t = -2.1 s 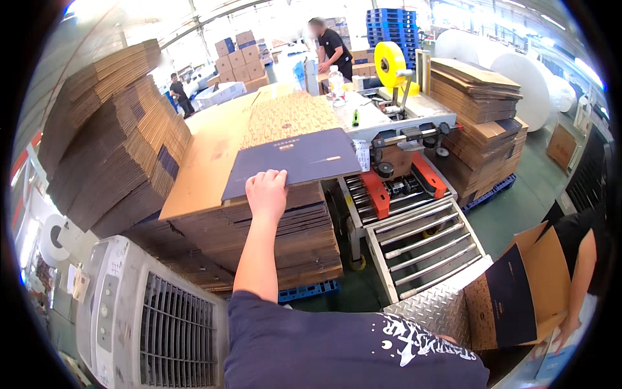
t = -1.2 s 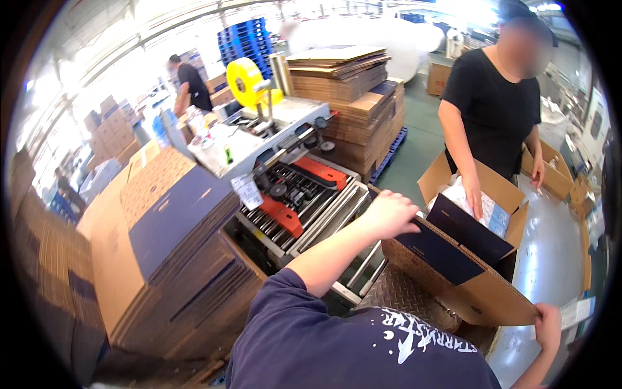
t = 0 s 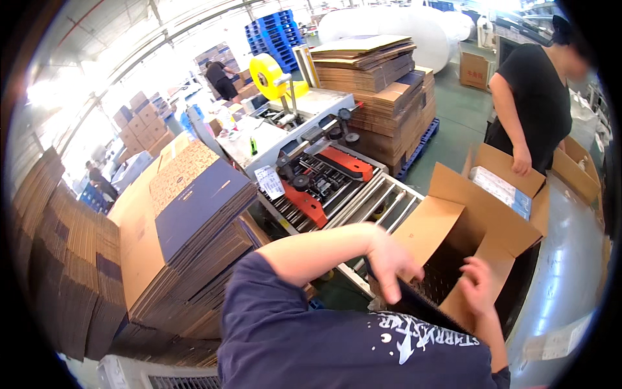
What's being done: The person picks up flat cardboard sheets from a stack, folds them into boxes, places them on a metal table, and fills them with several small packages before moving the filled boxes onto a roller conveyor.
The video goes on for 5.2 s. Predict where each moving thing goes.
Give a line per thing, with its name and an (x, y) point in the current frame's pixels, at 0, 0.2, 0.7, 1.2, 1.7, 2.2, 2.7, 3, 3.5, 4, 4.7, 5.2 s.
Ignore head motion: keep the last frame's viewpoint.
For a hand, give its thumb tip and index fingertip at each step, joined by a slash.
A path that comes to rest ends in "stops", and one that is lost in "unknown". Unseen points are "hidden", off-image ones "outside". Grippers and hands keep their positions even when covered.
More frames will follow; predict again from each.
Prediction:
brown and navy cardboard box: (457, 253) (460, 247) (443, 258) (470, 274) (396, 227) (446, 247) (437, 244) (425, 262) (453, 289) (433, 273) (429, 263) (442, 267)
blue and white tissue pack: hidden hidden hidden hidden hidden hidden hidden hidden (574, 326) hidden (562, 316) (562, 316)
left hand: (396, 300)/(419, 275) (418, 279)/(424, 257) (417, 245)/(396, 201) (394, 273)/(391, 284) (410, 238)/(400, 232) (410, 233)/(411, 216) (386, 262)/(393, 233) (373, 245)/(369, 225) (419, 281)/(426, 253) (399, 278)/(405, 266) (386, 271)/(392, 265) (409, 277)/(402, 265)
right hand: (458, 286)/(461, 276) (486, 281)/(484, 267) (491, 285)/(499, 265) (539, 295)/(533, 297) (507, 249)/(494, 242) (492, 284)/(495, 265) (463, 293)/(483, 278) (467, 323)/(467, 299) (493, 341)/(507, 325) (561, 324)/(572, 315) (556, 350)/(564, 342) unknown

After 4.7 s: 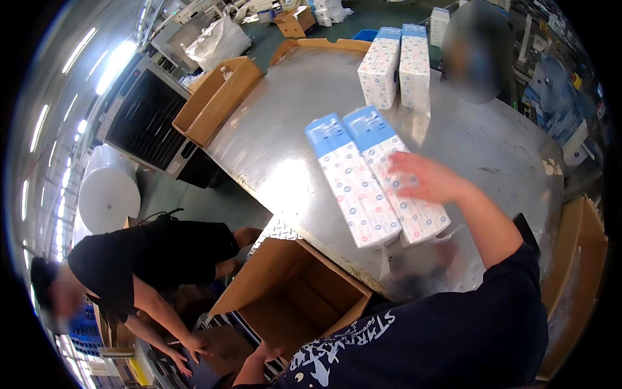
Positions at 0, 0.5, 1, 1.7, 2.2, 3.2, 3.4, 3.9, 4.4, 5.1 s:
brown and navy cardboard box: (292, 292) (290, 292) (273, 307) stops
blue and white tissue pack: (352, 181) (352, 181) (354, 180) (366, 241) (296, 258) (287, 325) (282, 321) (287, 314) (276, 316) (276, 316)
blue and white tissue pack: (397, 173) (397, 177) (397, 177) (417, 232) (370, 218) (306, 329) stops
blue and white tissue pack: (415, 66) (409, 81) (418, 108) (447, 218) (414, 233) hidden hidden (319, 332) stops
blue and white tissue pack: hidden hidden hidden (392, 143) (392, 143) (392, 143) (392, 143) (392, 143) (392, 143) (379, 179)
small clear plastic hook: hidden hidden hidden hidden hidden hidden hidden (526, 290) (339, 269) (295, 326)
left hand: (286, 351)/(283, 341) (281, 353)/(272, 353) (354, 221)/(344, 200) (364, 265)/(354, 237) (339, 308)/(336, 282) (283, 318)/(275, 304) (300, 333)/(286, 309) (310, 314)/(303, 296) (325, 291)/(328, 275) (297, 321)/(297, 319)
right hand: (402, 184)/(396, 162) (398, 105)/(401, 86) (418, 137)/(424, 114) (456, 202)/(446, 196) (433, 266)/(425, 233) (516, 252)/(522, 238) (524, 262)/(535, 249) (530, 257)/(535, 254) (361, 268)/(354, 263) (416, 131)/(411, 112)

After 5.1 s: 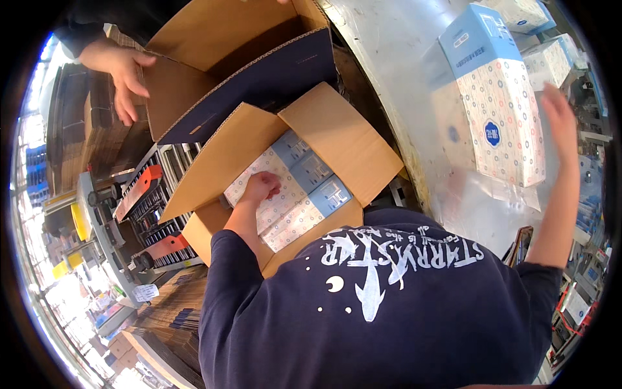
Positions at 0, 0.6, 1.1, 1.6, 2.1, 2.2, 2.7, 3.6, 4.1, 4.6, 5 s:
brown and navy cardboard box: (282, 180) (282, 180) (282, 180) (282, 180) (282, 180) (282, 180) (256, 228) (247, 221) (247, 212) (244, 209) (227, 181)
blue and white tissue pack: (494, 97) (510, 119) (510, 119) (501, 140) (438, 116) (439, 73) (220, 213) (213, 224) hidden hidden hidden
blue and white tissue pack: (552, 60) (527, 91) (492, 110) (478, 133) (466, 107) (489, 79) (239, 240) (239, 240) (239, 240) (239, 240) hidden
blue and white tissue pack: hidden (557, 45) (554, 49) (545, 143) (546, 142) (593, 159) (225, 332) (225, 332) (225, 332) hidden hidden
small clear plastic hook: (270, 187) (260, 196) (263, 191) hidden hidden hidden hidden hidden hidden hidden hidden
left hand: (276, 181)/(276, 178) (272, 184)/(270, 188) (271, 187)/(265, 183) (450, 140)/(436, 93) (422, 165)/(409, 93) (405, 183)/(399, 88) (208, 194)/(207, 177) (210, 267)/(192, 245) (266, 279)/(252, 250) (232, 227)/(202, 213) (176, 197)/(182, 190)
right hand: (541, 98)/(543, 80) (532, 155)/(534, 141) (519, 32)/(521, 28) (527, 202)/(526, 180) (542, 126)/(520, 110) (563, 138)/(539, 111) (376, 229)/(365, 216) (305, 219)/(287, 199) (262, 208)/(241, 190) (264, 180)/(238, 164) (282, 171)/(264, 150)

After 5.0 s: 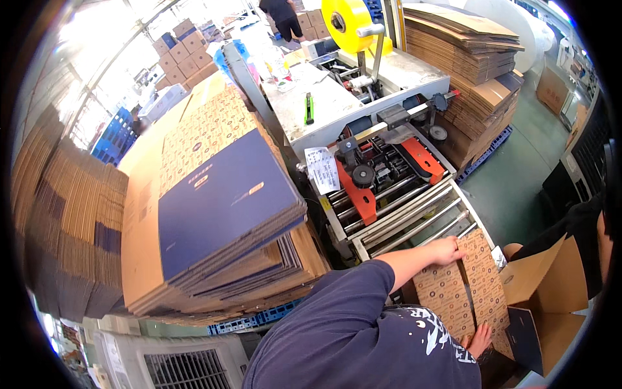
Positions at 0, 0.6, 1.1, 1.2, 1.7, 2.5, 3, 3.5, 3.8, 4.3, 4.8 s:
brown and navy cardboard box: (462, 297) (427, 190) (407, 159) (402, 159) (401, 195) hidden hidden hidden hidden hidden hidden
brown and navy cardboard box: (199, 185) (199, 185) (199, 185) (199, 185) (199, 185) (492, 361) outside (496, 380) (505, 361) (504, 386) (493, 374)
left hand: (466, 257)/(460, 252) (431, 190)/(432, 168) (408, 192)/(404, 166) (400, 184)/(396, 162) (295, 206)/(271, 173) unknown
right hand: (464, 340)/(482, 325) (445, 219)/(456, 200) (424, 248)/(429, 238) (415, 300)/(417, 293) (450, 348)/(452, 344) outside unknown

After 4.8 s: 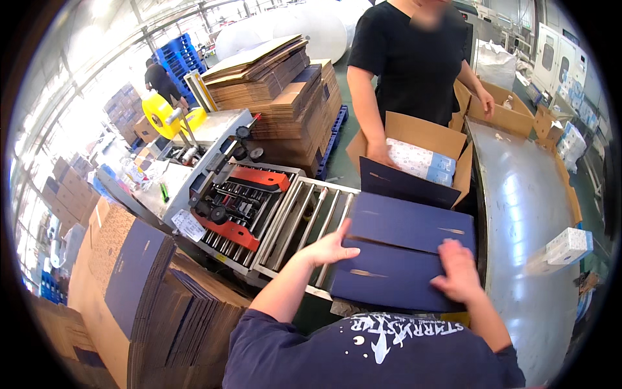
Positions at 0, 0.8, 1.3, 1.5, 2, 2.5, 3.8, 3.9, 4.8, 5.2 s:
brown and navy cardboard box: (408, 253) (363, 232) (386, 245) (375, 247) (417, 265) (398, 259) (393, 248) (395, 247) (438, 256) (438, 256)
blue and white tissue pack: (569, 246) (569, 246) (569, 246) (569, 246) (569, 246) (568, 238) (553, 226) (553, 226) (511, 267) (522, 258)
blue and white tissue pack: hidden hidden hidden (598, 246) (598, 246) (598, 246) (598, 246) (598, 246) (528, 291) (529, 289)
blue and white tissue pack: hidden hidden hidden hidden hidden hidden (589, 249) (585, 251) (539, 304) (550, 303)
left hand: (359, 248)/(355, 220) (395, 279)/(398, 268) (342, 273)/(351, 250) (317, 265)/(324, 236) (365, 279)/(364, 250) (358, 277)/(358, 253) (365, 253)/(356, 237) (368, 260)/(356, 246) (506, 265)/(503, 254) (506, 273)/(511, 255)
right hand: (443, 272)/(454, 243) (434, 248)/(429, 217) (419, 292)/(449, 270) (418, 292)/(437, 266) (503, 261)/(506, 254) (548, 233)/(555, 229) (574, 250)/(580, 248) (574, 243)/(579, 243) (548, 322)/(545, 317) (548, 319)/(547, 303)

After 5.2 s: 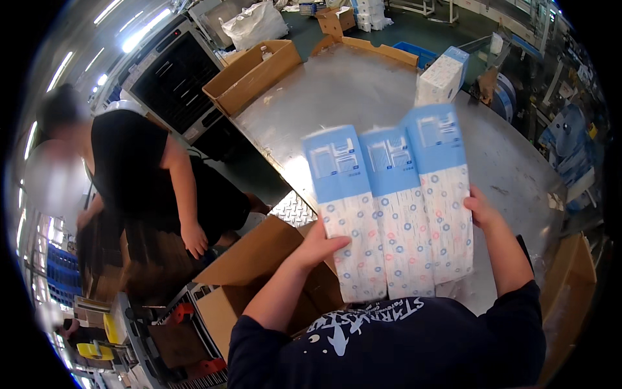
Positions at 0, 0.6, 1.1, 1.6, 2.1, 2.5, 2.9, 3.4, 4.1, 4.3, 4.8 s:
blue and white tissue pack: (347, 214) (179, 249) (273, 310) (274, 296) (284, 274) stops
blue and white tissue pack: (398, 214) (333, 180) (301, 302) stops
blue and white tissue pack: (444, 193) (448, 195) hidden hidden hidden (325, 303) stops
blue and white tissue pack: (442, 78) (442, 78) (442, 78) (442, 78) (442, 78) (442, 78) (442, 78) (415, 117) (402, 163) stops
blue and white tissue pack: hidden hidden hidden hidden hidden hidden (418, 85) (418, 85) (418, 85) (432, 76) (435, 79)
small clear plastic hook: hidden hidden hidden (528, 280) (484, 245) (383, 249) (300, 276) (294, 293) (296, 289) (293, 298) (291, 292)
small clear plastic hook: hidden hidden hidden hidden hidden hidden (470, 247) (460, 232) stops
left hand: (346, 242)/(343, 212) (239, 311)/(237, 274) (267, 298)/(269, 292) (295, 311)/(282, 286) (371, 290)/(378, 269) (382, 257)/(375, 241) (297, 276)/(295, 274) (299, 290)/(297, 286) (304, 289)/(299, 285) (301, 300)/(297, 297) (298, 295)/(293, 291)
right hand: (461, 206)/(445, 186) (393, 310)/(379, 283) (428, 278)/(427, 257) (529, 282)/(539, 275) (497, 261)/(493, 249) (390, 238)/(384, 247) (480, 247)/(481, 243) (435, 114)/(438, 90) (428, 123)/(431, 100) (423, 96)/(422, 75) (433, 86)/(433, 75)

